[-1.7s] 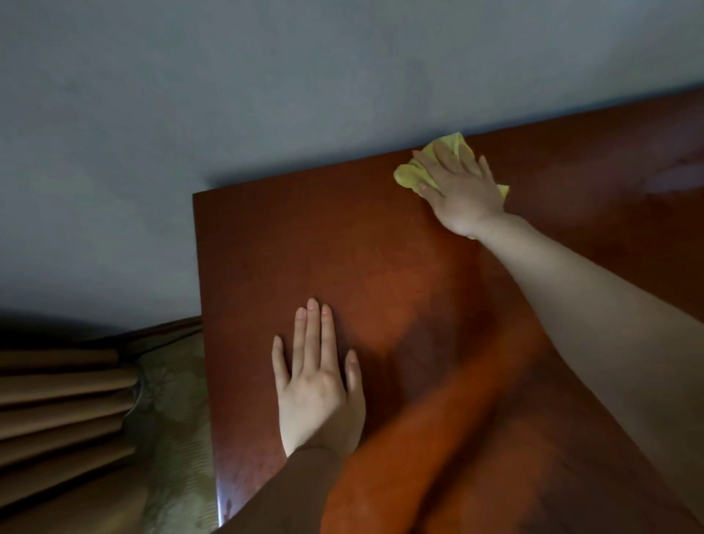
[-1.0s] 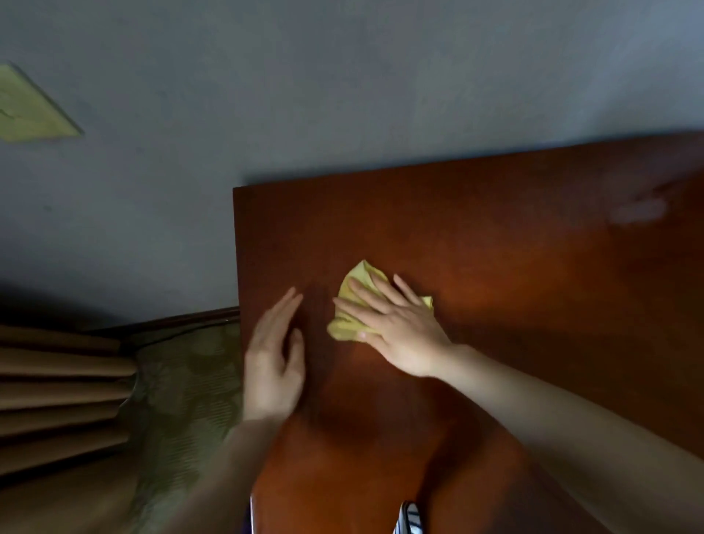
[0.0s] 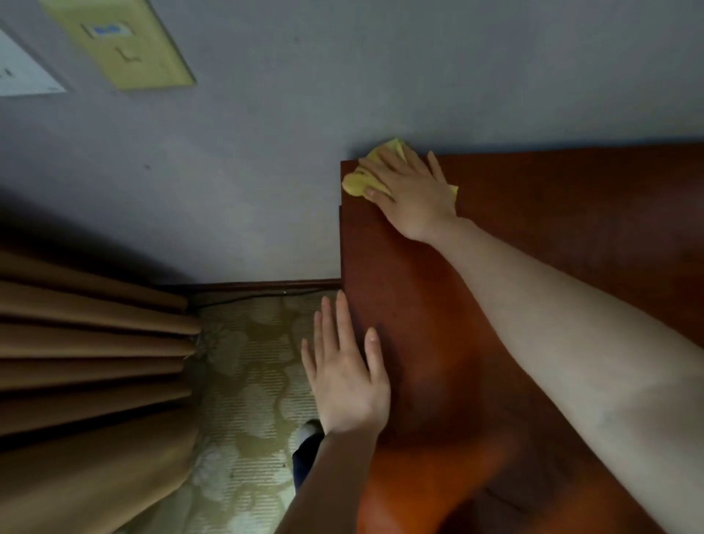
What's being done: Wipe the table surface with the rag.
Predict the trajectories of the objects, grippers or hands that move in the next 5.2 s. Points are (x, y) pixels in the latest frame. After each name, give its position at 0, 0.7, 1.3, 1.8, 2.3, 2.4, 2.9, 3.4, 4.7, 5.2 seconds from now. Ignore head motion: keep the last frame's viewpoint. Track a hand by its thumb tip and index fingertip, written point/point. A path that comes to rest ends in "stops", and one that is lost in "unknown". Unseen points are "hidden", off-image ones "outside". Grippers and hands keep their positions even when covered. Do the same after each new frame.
yellow rag: (391, 174) (480, 275) (531, 177) (449, 309) (497, 293) (489, 249) (380, 174) (367, 261) outside (465, 308)
left hand: (369, 332)/(337, 290) (365, 330)/(334, 291) (370, 328)/(338, 288) (368, 330)/(338, 290) (368, 331)/(338, 290) (366, 331)/(338, 291) (366, 330)/(338, 288) (352, 339)/(330, 304) outside/(405, 477) outside/(407, 480)
right hand: (368, 187)/(361, 155) (457, 301)/(446, 261) (498, 177)/(508, 147) (433, 345)/(406, 304) (491, 319)/(461, 288) (478, 274)/(457, 240) (359, 197)/(343, 166) (347, 291)/(326, 257) outside (447, 317)/(426, 279)

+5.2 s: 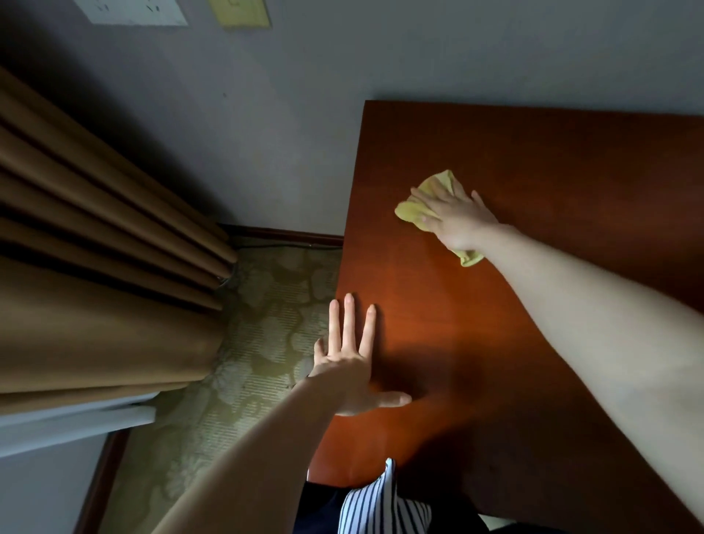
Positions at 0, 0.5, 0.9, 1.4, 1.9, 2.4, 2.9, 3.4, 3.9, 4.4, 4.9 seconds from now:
yellow rag: (437, 209) (424, 279) (481, 411) (516, 272) (470, 226) (466, 390) (585, 450) (389, 422) (334, 436) (351, 284) (402, 424)
left hand: (408, 406)/(371, 308) (400, 416)/(367, 302) (401, 427)/(372, 303) (404, 427)/(371, 302) (400, 426)/(368, 300) (401, 423)/(370, 303) (379, 392)/(361, 318) (277, 407)/(284, 353) (275, 383)/(277, 331) (292, 381)/(281, 329) (359, 385)/(348, 323)
right hand: (421, 212)/(412, 186) (398, 304)/(383, 271) (473, 446)/(438, 412) (512, 294)/(493, 258) (442, 234)/(437, 205) (435, 423)/(421, 379) (564, 460)/(562, 414) (351, 416)/(367, 375) (323, 462)/(302, 430) (350, 301)/(326, 272) (382, 458)/(370, 418)

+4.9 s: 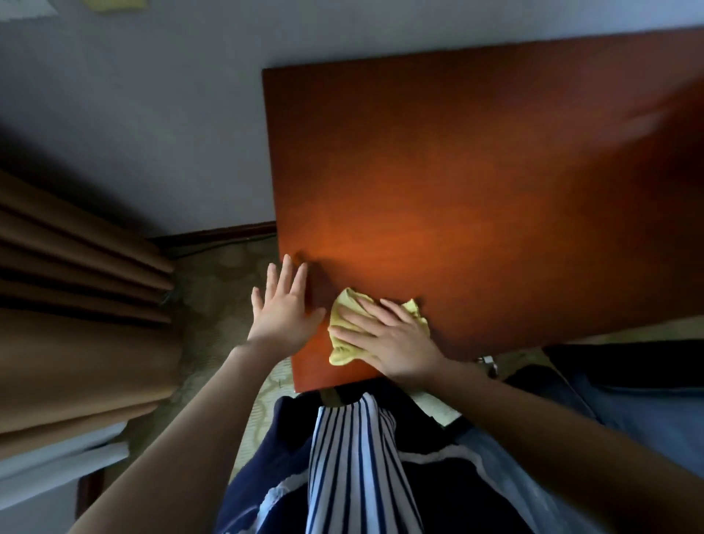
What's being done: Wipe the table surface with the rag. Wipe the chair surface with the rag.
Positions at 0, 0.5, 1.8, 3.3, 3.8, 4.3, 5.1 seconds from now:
yellow rag: (366, 325) (550, 308) (502, 284) (350, 312) (299, 382) outside hidden
left hand: (323, 304)/(300, 257) (378, 350)/(346, 266) (358, 331)/(364, 244) (295, 314)/(324, 260) (297, 339)/(311, 323) unknown
right hand: (356, 354)/(339, 331) (534, 324)/(529, 291) (496, 302)/(478, 274) (324, 317)/(337, 283) (294, 399)/(306, 361) outside unknown

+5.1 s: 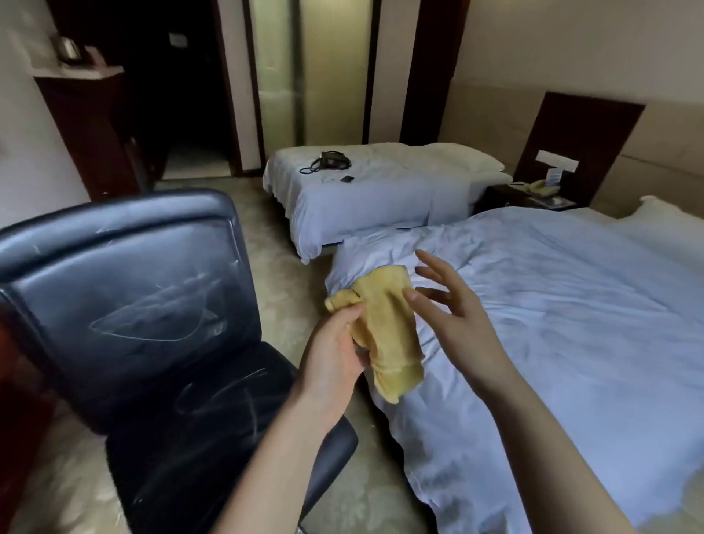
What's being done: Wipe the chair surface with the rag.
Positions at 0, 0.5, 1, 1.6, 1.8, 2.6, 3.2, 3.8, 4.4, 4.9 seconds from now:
yellow rag: (385, 325) (321, 305) (320, 376) (298, 422) (304, 428) (299, 417) (296, 488) (300, 405) (318, 475) (319, 384)
black leather swivel chair: (176, 380) (176, 380) (176, 380) (176, 380) (176, 380) (217, 409) (224, 417) (238, 425) (250, 431) (257, 434)
left hand: (365, 307)/(380, 293) (306, 290)/(312, 281) (298, 371)/(293, 377) (248, 495)/(219, 506) (238, 511)/outside (285, 510)/outside (306, 514)/outside (311, 510)/outside (310, 511)/outside (310, 512)/outside
right hand: (403, 292)/(410, 249) (324, 291)/(325, 269) (316, 358)/(308, 355) (290, 424)/(278, 405) (297, 433)/(290, 418) (301, 419)/(290, 414) (306, 502)/(294, 512) (293, 415)/(281, 414) (317, 478)/(312, 493) (323, 389)/(312, 385)

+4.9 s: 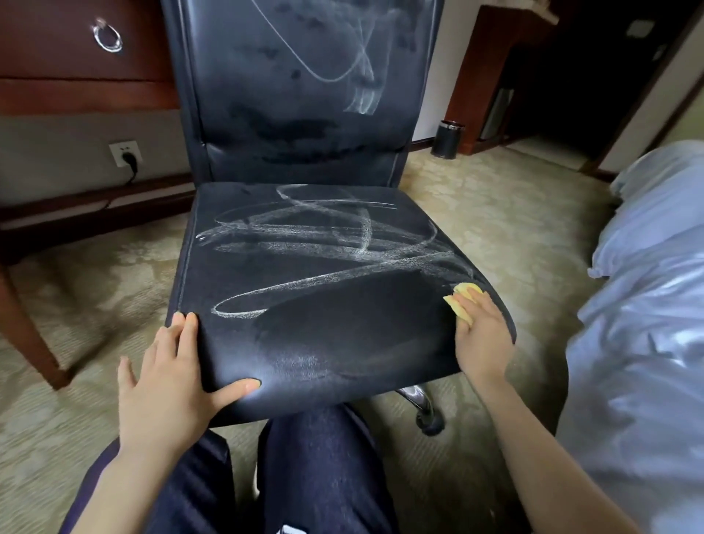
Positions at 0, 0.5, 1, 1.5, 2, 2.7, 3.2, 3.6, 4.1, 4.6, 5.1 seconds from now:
yellow rag: (466, 303) (317, 336) (244, 302) (223, 333) (256, 313) (335, 311) (239, 310) (348, 316) (297, 274) (282, 337) (399, 315)
left hand: (257, 386)/(191, 317) (265, 377)/(197, 305) (242, 303)/(223, 284) (174, 294)/(214, 288) (300, 287)/(306, 266) (255, 393)/(174, 316) (233, 397)/(180, 313) (232, 397)/(172, 314) (229, 396)/(172, 316) (227, 394)/(172, 314) (227, 398)/(178, 313)
right hand: (465, 317)/(455, 294) (284, 333)/(271, 323) (237, 252)/(203, 250) (228, 303)/(203, 271) (291, 294)/(254, 290) (285, 309)/(291, 296) (178, 343)/(171, 308) (315, 330)/(306, 314) (252, 263)/(257, 261) (249, 380)/(230, 353) (376, 303)/(370, 290)

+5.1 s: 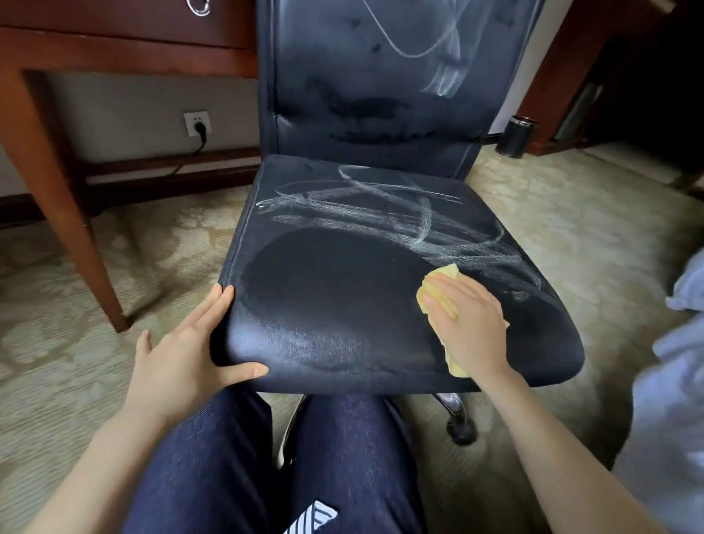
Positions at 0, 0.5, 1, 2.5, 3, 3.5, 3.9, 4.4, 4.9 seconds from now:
yellow rag: (453, 314) (337, 250) (259, 270) (300, 257) (360, 365) (377, 362) (287, 321) (468, 398) (404, 369)
black leather swivel chair: (376, 187) (360, 182) (348, 188) (375, 205) (386, 204) (378, 207) (395, 207) (406, 205) (419, 204)
left hand: (271, 368)/(233, 278) (274, 365)/(228, 277) (251, 374)/(191, 309) (215, 373)/(221, 283) (204, 333)/(207, 263) (198, 356)/(218, 272) (189, 315)/(206, 253) (331, 328)/(292, 283) (316, 308)/(276, 271)
right hand: (430, 298)/(424, 283) (302, 239)/(298, 227) (219, 287)/(209, 276) (263, 260)/(257, 247) (349, 371)/(321, 372) (363, 363)/(327, 357) (275, 344)/(246, 330) (458, 415)/(419, 398) (389, 403)/(362, 383)

